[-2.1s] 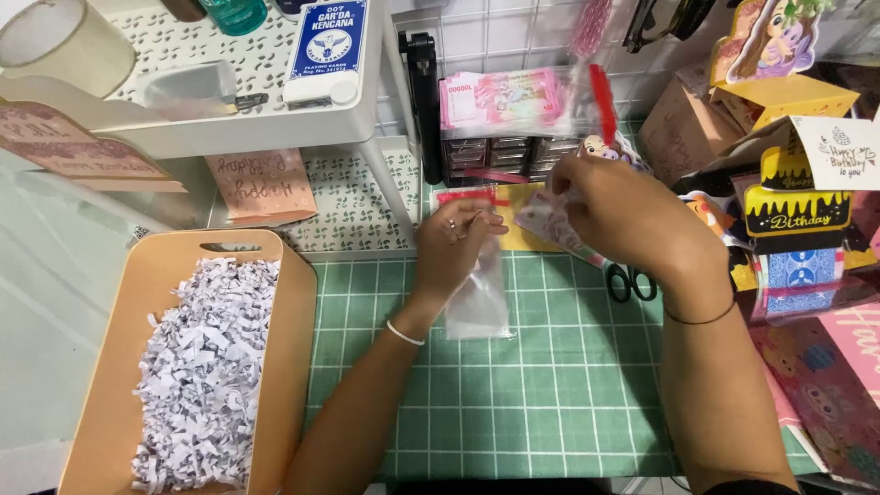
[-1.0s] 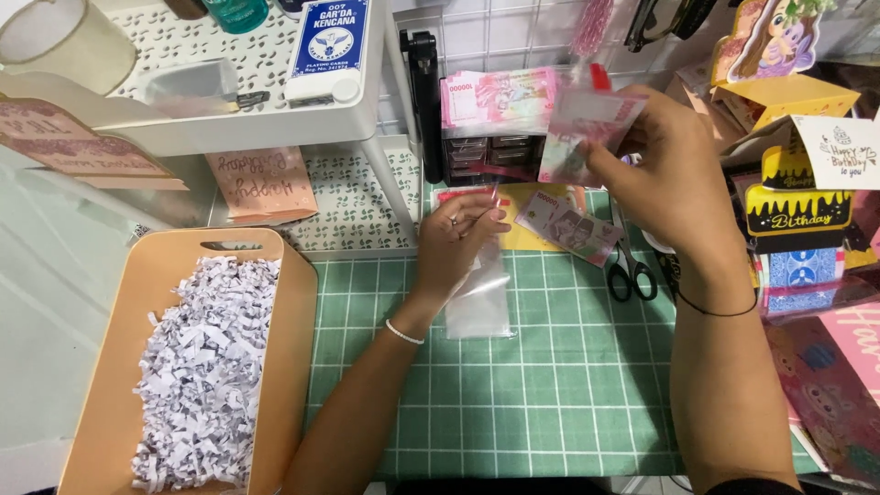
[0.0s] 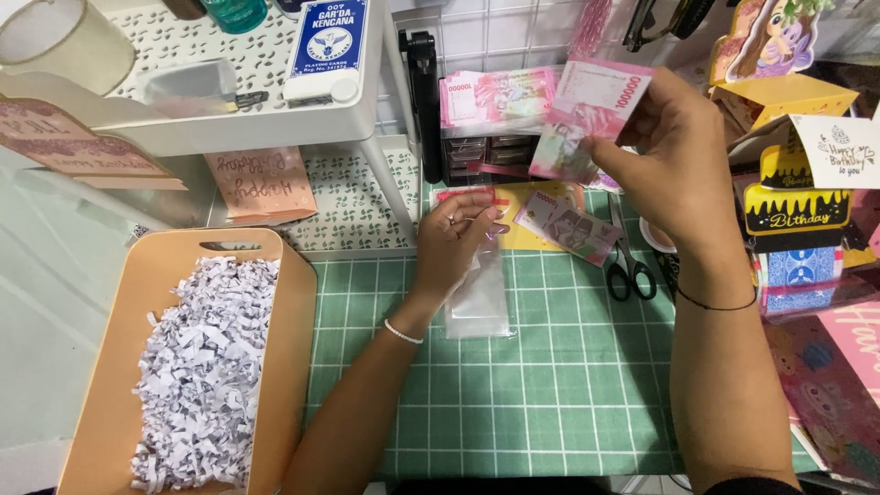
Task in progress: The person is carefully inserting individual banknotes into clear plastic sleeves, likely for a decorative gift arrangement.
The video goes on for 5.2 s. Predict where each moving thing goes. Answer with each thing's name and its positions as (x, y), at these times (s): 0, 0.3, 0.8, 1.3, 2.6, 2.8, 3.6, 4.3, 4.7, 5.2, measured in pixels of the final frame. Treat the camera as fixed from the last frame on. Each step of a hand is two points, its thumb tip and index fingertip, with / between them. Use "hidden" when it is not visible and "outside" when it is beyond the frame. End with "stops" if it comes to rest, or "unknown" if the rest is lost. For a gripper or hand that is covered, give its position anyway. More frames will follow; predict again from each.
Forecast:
pink banknote: (588, 121) (583, 118) (590, 109) (556, 139) (547, 193) (531, 206) (514, 218) (505, 232) (502, 242) (498, 252)
clear plastic sleeve with red strip: (481, 237) (480, 237) (480, 237) (481, 236) (493, 247) (497, 247) (496, 246) (497, 246) (497, 250) (496, 253)
left hand: (493, 212)/(493, 202) (491, 210)/(493, 200) (490, 209)/(490, 201) (491, 211)/(492, 202) (519, 233)/(522, 221) (520, 236)/(524, 223) (515, 228)/(516, 221) stops
right hand: (589, 142)/(591, 95) (604, 117)/(600, 120) (568, 157)/(567, 128) (569, 151)/(577, 126) (585, 172)/(568, 164) (562, 186)/(542, 166) (533, 188)/(525, 179) (522, 196)/(516, 199) (516, 201)/(508, 196) (514, 202)/(506, 203)

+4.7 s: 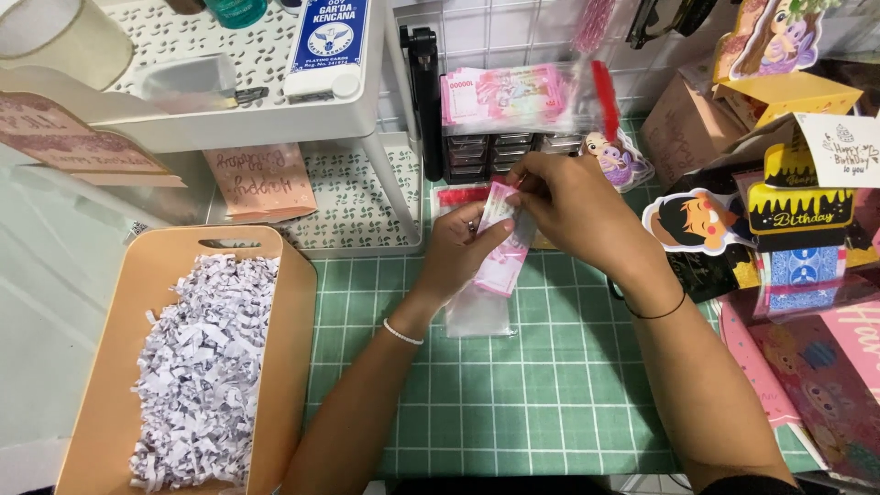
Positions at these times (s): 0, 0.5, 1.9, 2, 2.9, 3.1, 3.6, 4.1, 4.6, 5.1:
pink banknote: (505, 239) (500, 250) (512, 256) (511, 257) (504, 259) (503, 262) (506, 265) (503, 267) (504, 268) (498, 264)
clear plastic sleeve with red strip: (499, 247) (499, 251) (511, 257) (509, 258) (503, 260) (503, 262) (505, 264) (503, 264) (504, 265) (498, 256)
left hand: (515, 223)/(515, 211) (515, 221)/(517, 214) (523, 241)/(526, 236) (519, 241)/(525, 234) (520, 242)/(522, 240) (518, 241)/(521, 241) (524, 244)/(526, 240) (525, 247)/(524, 240) (522, 242)/(524, 228) (504, 236)/(512, 218)
right hand: (519, 199)/(511, 194) (517, 200)/(508, 200) (518, 208)/(509, 205) (518, 206)/(507, 202) (515, 224)/(499, 182) (511, 229)/(495, 181) (512, 231)/(496, 181) (513, 232)/(491, 185) (512, 231)/(489, 172) (496, 215)/(480, 143)

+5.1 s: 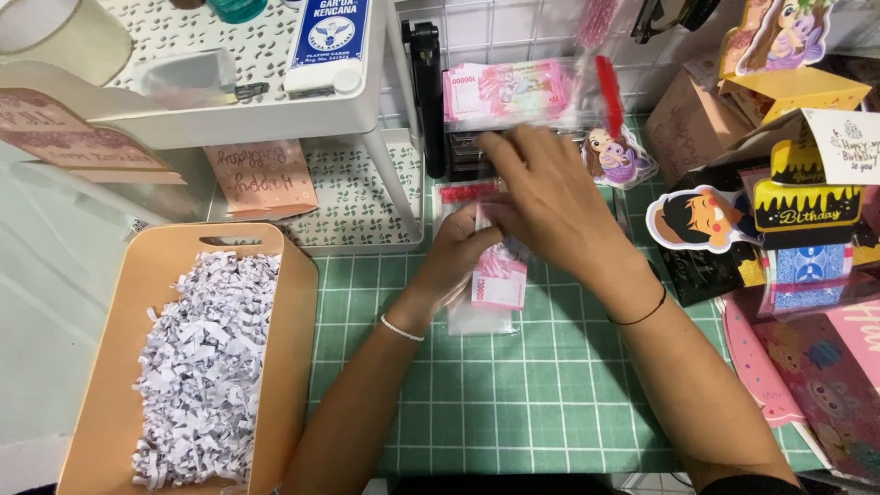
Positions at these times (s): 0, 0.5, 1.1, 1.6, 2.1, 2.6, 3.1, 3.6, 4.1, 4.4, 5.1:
pink banknote: (499, 261) (500, 246) (496, 211) (498, 206) (512, 95) (507, 89) stops
clear plastic sleeve with red strip: (499, 253) (498, 229) (502, 192) (503, 188) (531, 96) stops
stack of clear plastic sleeves: (467, 294) (467, 294) (467, 294) (467, 294) (467, 294) (482, 255) (493, 259) (485, 240) (481, 231) (480, 239) (479, 242)
left hand: (506, 233)/(514, 215) (500, 211)/(503, 191) (501, 210)/(492, 190) (488, 201)/(495, 179) (501, 220)/(500, 214) (506, 267)/(451, 247) (503, 261)/(438, 207) (478, 228)/(464, 212) (478, 218)/(481, 214) (465, 220)/(471, 216) (475, 223)/(473, 211)
right hand: (497, 212)/(481, 139) (526, 182)/(522, 145) (550, 207)/(519, 165) (530, 195)/(525, 185) (606, 66)/(600, 78) (519, 106)/(542, 109) (515, 205)/(519, 192) (498, 240)/(534, 218) (524, 222)/(524, 209) (525, 221)/(522, 212) (531, 220)/(525, 208)

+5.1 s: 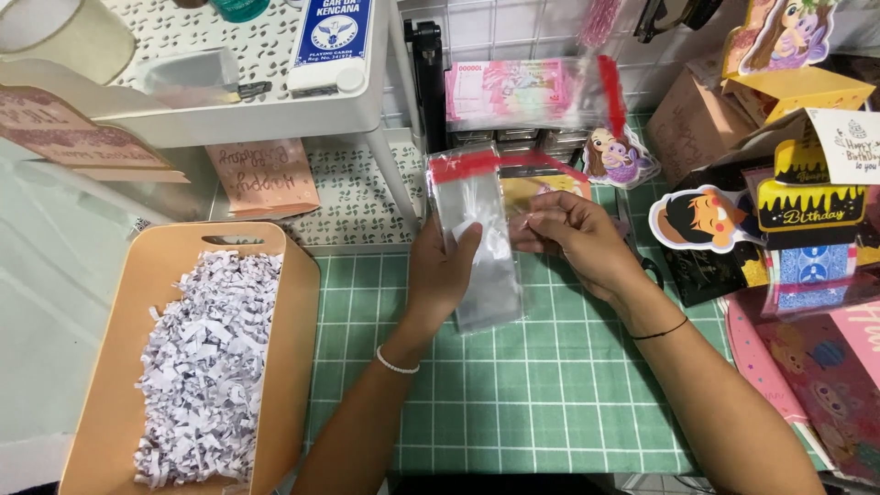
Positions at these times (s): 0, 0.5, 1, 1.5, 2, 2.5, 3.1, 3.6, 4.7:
stack of clear plastic sleeves: (477, 241) (479, 241) (481, 243) (485, 243) (482, 246) (422, 324) (357, 217) (385, 192) (372, 202)
clear plastic sleeve with red strip: (527, 231) (526, 231) (526, 231) (523, 236) (522, 239) (497, 292) (487, 302) stops
left hand: (475, 222)/(473, 211) (477, 226)/(470, 209) (480, 220)/(467, 210) (476, 223)/(479, 212) (472, 225)/(473, 241) (404, 298)/(419, 285) (333, 191)/(333, 185) (362, 175)/(351, 163) (350, 228)/(354, 246)
right hand: (531, 220)/(525, 208) (521, 225)/(519, 212) (525, 227)/(522, 214) (521, 229)/(523, 214) (520, 232)/(522, 218) (496, 277)/(489, 271) (486, 285)/(481, 275) stops

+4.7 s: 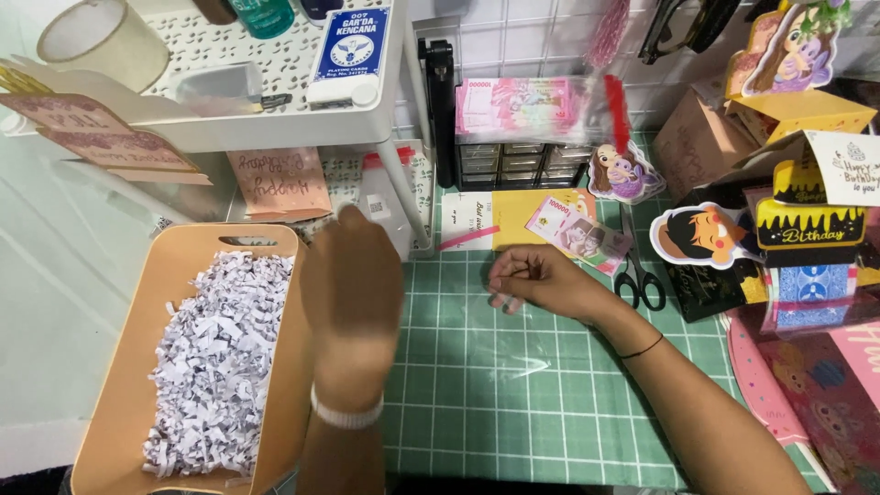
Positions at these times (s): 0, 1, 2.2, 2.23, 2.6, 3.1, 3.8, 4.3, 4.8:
clear plastic sleeve with red strip: (495, 305) (504, 261) (493, 261) (493, 263) (493, 261) (498, 265) (504, 270) (487, 268) (481, 261)
pink banknote: (577, 235) (577, 235) (577, 235) (577, 235) (577, 235) (564, 216) (578, 213) (565, 227) (524, 172)
left hand: (361, 231)/(364, 248) (505, 246)/(499, 220) (498, 243)/(499, 232) (497, 244)/(498, 232) (490, 245)/(496, 235) (495, 232)/(497, 228) (497, 236)/(498, 234) (493, 233)/(495, 227) (483, 230)/(489, 226)
right hand: (492, 288)/(487, 281) (526, 224)/(528, 215) (565, 222)/(570, 207) (564, 224)/(572, 205) (567, 229)/(580, 203) (550, 231)/(576, 207) (547, 229)/(577, 194) (554, 229)/(546, 213) (563, 181)/(567, 152)

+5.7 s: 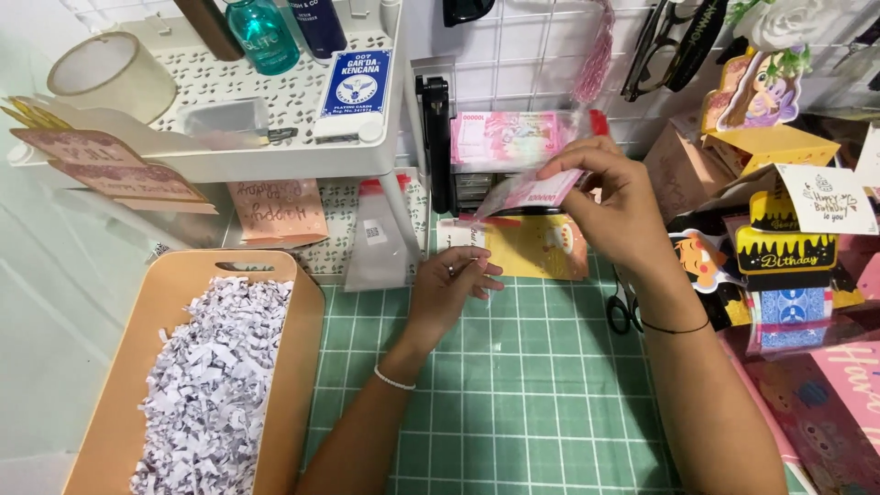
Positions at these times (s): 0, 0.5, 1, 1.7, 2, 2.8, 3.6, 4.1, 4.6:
pink banknote: (529, 193) (542, 181) (542, 174) (528, 194) (525, 204) (555, 199) (566, 165) (524, 190) (503, 213)
right hand: (550, 188)/(541, 170) (548, 195)/(547, 156) (571, 190)/(595, 134) (567, 182)/(557, 161) (563, 189)/(551, 161) (580, 205)/(571, 169) (554, 203)/(549, 179) (529, 225)/(532, 214) (500, 236)/(508, 221)

